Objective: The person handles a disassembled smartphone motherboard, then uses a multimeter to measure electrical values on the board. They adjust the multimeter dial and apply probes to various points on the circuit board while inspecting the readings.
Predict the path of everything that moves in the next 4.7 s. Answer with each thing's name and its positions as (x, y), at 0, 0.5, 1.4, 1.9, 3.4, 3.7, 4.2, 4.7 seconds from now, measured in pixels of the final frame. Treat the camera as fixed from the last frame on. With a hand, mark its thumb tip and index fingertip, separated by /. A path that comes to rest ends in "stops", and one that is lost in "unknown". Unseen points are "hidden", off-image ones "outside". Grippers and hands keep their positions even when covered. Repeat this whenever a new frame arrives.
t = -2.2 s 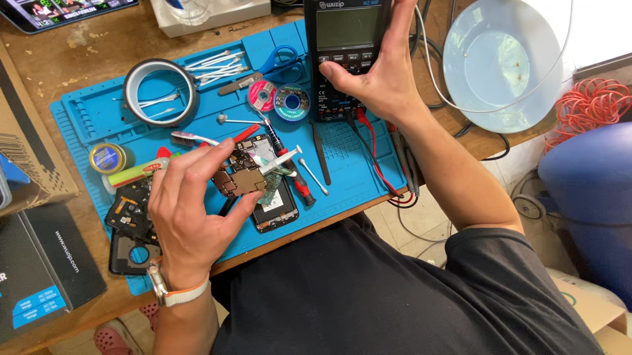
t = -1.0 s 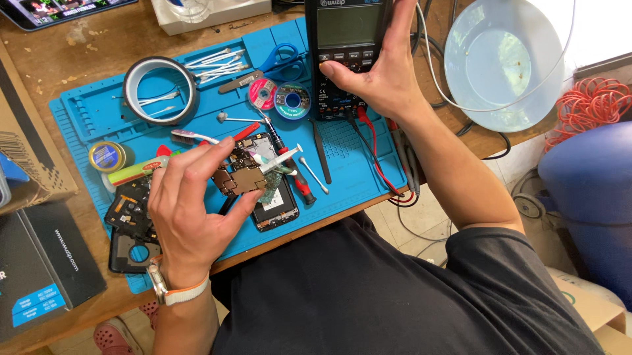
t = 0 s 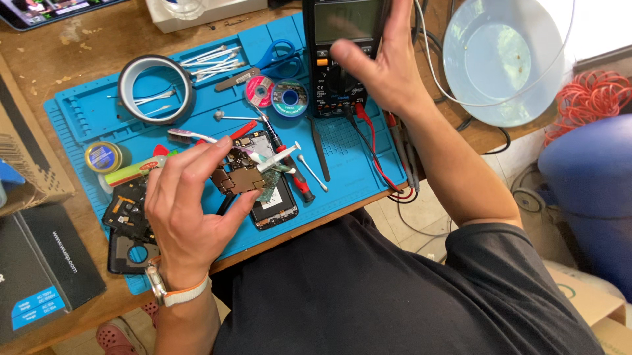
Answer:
smartphone motherboard: (239, 174) (234, 169) (250, 228) (254, 223) (257, 221) (257, 221) (257, 221) (264, 215)
red multimeter probe: (399, 148) (399, 148) (394, 158) (377, 175) (236, 219) (236, 209) (281, 194) (342, 172)
black multimeter probe: (411, 160) (406, 149) (400, 163) (383, 176) (361, 172) (322, 221) (320, 200) (358, 179)
left hand: (260, 181)/(225, 146) (253, 174)/(223, 142) (270, 244)/(239, 207) (278, 238)/(255, 190) (209, 207)/(245, 193) (239, 211)/(246, 195) (271, 217)/(245, 175) (272, 228)/(246, 198)
right hand: (341, 50)/outside (391, 136)/(418, 122) (404, 156)/(420, 138) (385, 180)/(404, 159) (403, 143)/(395, 152) (333, 231)/(335, 169) (330, 211)/(320, 203) (348, 180)/(371, 177)

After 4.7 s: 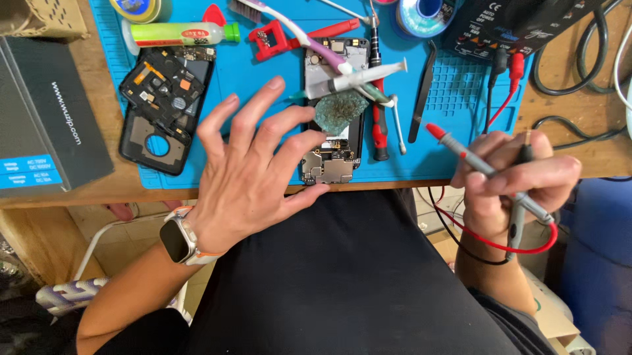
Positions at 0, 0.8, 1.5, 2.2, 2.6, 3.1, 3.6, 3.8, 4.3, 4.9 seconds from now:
smartphone motherboard: (329, 166) (354, 171) (425, 144) (424, 141) (400, 159) (351, 154) (341, 146) (337, 141) (342, 136) (342, 136)
red multimeter probe: (486, 170) (459, 151) (517, 142) (522, 133) (488, 140) (417, 135) (498, 125) (508, 126) (473, 146) (466, 170)
black multimeter probe: (519, 197) (472, 213) (492, 208) (487, 207) (470, 220) (414, 195) (478, 203) (480, 207) (484, 211) (480, 224)
syringe with green tip: (355, 79) (355, 79) (331, 0) (292, 10) stops
green scouring sponge: (339, 110) (339, 110) (348, 95) (242, 51) (243, 57) stops
left hand: (329, 182)/(315, 138) (354, 182)/(338, 136) (354, 119)/(329, 83) (330, 166)/(321, 131) (344, 173)/(324, 159) (347, 160)/(352, 127) (336, 165)/(340, 116) (331, 161)/(337, 111) (331, 165)/(343, 110) (166, 28)/outside
right hand: (473, 176)/(505, 184) (431, 190)/(446, 174) (456, 155)/(498, 155) (462, 147)/(502, 147) (431, 157)/(469, 162) (371, 150)/(404, 153) (460, 145)/(480, 138) (471, 144)/(489, 139) (471, 187)/(451, 154) (449, 178)/(436, 158)

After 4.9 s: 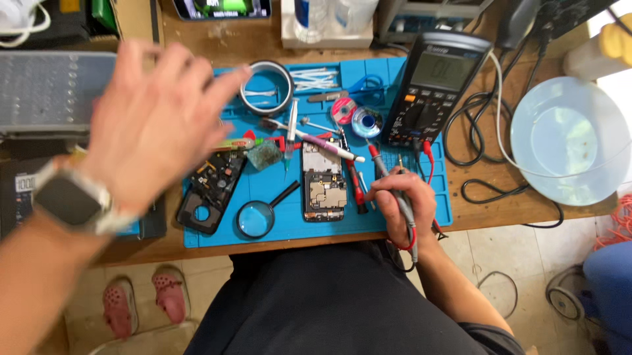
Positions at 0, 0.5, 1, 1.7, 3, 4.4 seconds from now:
red multimeter probe: (392, 189) (392, 189) (396, 191) (331, 219) (263, 210) (266, 231)
black multimeter probe: (410, 222) (405, 211) (412, 220) (356, 242) (397, 215) (362, 220)
left hand: (233, 129)/(242, 62) (187, 27)/outside unknown
right hand: (382, 193)/(376, 187) (377, 189)/(374, 186) (388, 199)/(382, 185) (308, 241)/(311, 213) (384, 221)/(371, 213) (342, 216)/(351, 213)

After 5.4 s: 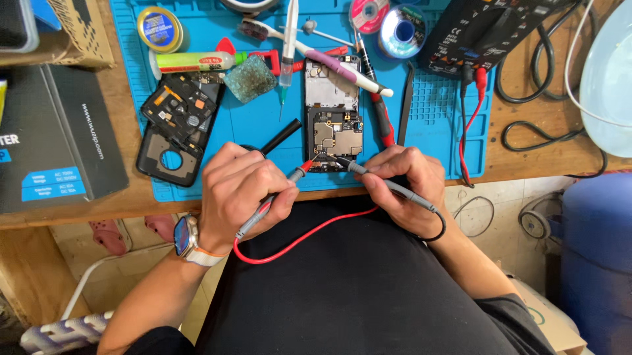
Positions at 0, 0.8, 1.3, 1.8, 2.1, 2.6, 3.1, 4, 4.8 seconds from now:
red multimeter probe: (269, 202) (269, 217) (271, 213) (270, 213) (265, 191) (260, 198) (258, 196) (257, 192) (258, 191)
black multimeter probe: (391, 185) (394, 193) (394, 190) (393, 181) (412, 187) (417, 168) (396, 182) (402, 176) (399, 176)
left hand: (298, 188)/(282, 194) (300, 205)/(282, 209) (301, 200)/(282, 207) (301, 199)/(286, 203) (287, 183)/(284, 174) (286, 200)/(289, 184) (289, 191)/(288, 189) (290, 187)/(293, 182) (293, 184)/(293, 179)
right hand: (362, 174)/(372, 174) (365, 178)/(373, 181) (365, 179)/(373, 180) (371, 178)/(384, 169) (376, 184)/(381, 171) (389, 167)/(397, 154) (365, 182)/(371, 172) (367, 171)/(370, 163) (365, 172)/(368, 164)

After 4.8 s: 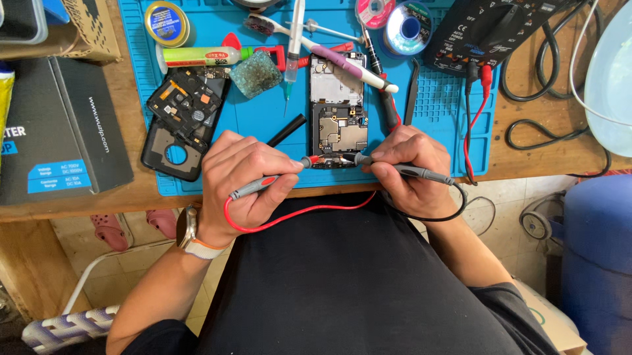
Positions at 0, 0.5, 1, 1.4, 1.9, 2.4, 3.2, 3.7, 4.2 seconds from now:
red multimeter probe: (265, 181) (265, 180) (269, 180) (269, 182) (272, 182) (275, 183) (290, 223) (301, 230) (335, 188)
black multimeter probe: (405, 170) (404, 169) (404, 170) (404, 170) (415, 168) (416, 168) (369, 175) (362, 172) (377, 158)
left hand: (299, 175)/(300, 171) (300, 174)/(299, 170) (298, 174)/(298, 172) (298, 178)/(297, 175) (299, 179)/(306, 170) (299, 182)/(309, 175) (323, 205)/(330, 201) (321, 209)/(334, 205) unknown
right hand: (371, 165)/(374, 158) (367, 165)/(372, 158) (369, 164)/(372, 158) (371, 164)/(373, 159) (392, 164)/(375, 146) (397, 157)/(375, 142) (333, 176)/(334, 163) (331, 186)/(328, 165) (342, 163)/(343, 158)

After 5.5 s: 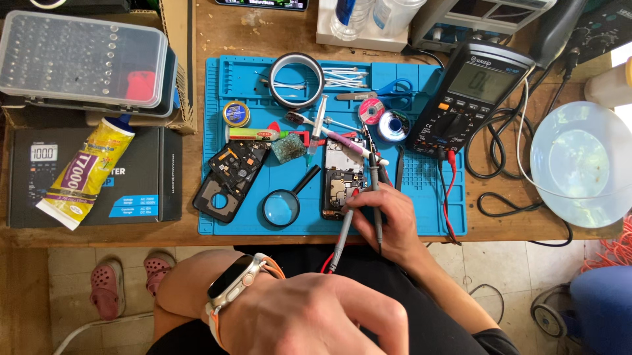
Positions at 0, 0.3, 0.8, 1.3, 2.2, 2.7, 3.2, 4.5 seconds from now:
red multimeter probe: (345, 230) (344, 231) (349, 236) (351, 235) (352, 234) (356, 233) (360, 230) (303, 229)
black multimeter probe: (376, 202) (376, 203) (379, 210) (381, 207) (381, 206) (389, 199) (379, 198) (386, 210)
left hand: outside outside outside outside outside (341, 230)/(340, 214) (365, 223)/(369, 216) (317, 244)/(316, 225)
right hand: (349, 209)/(351, 203) (349, 210)/(351, 204) (353, 215)/(355, 209) (353, 216)/(357, 208) (354, 214)/(357, 207) (359, 209)/(361, 202) (354, 210)/(350, 195) (373, 215)/(382, 211)

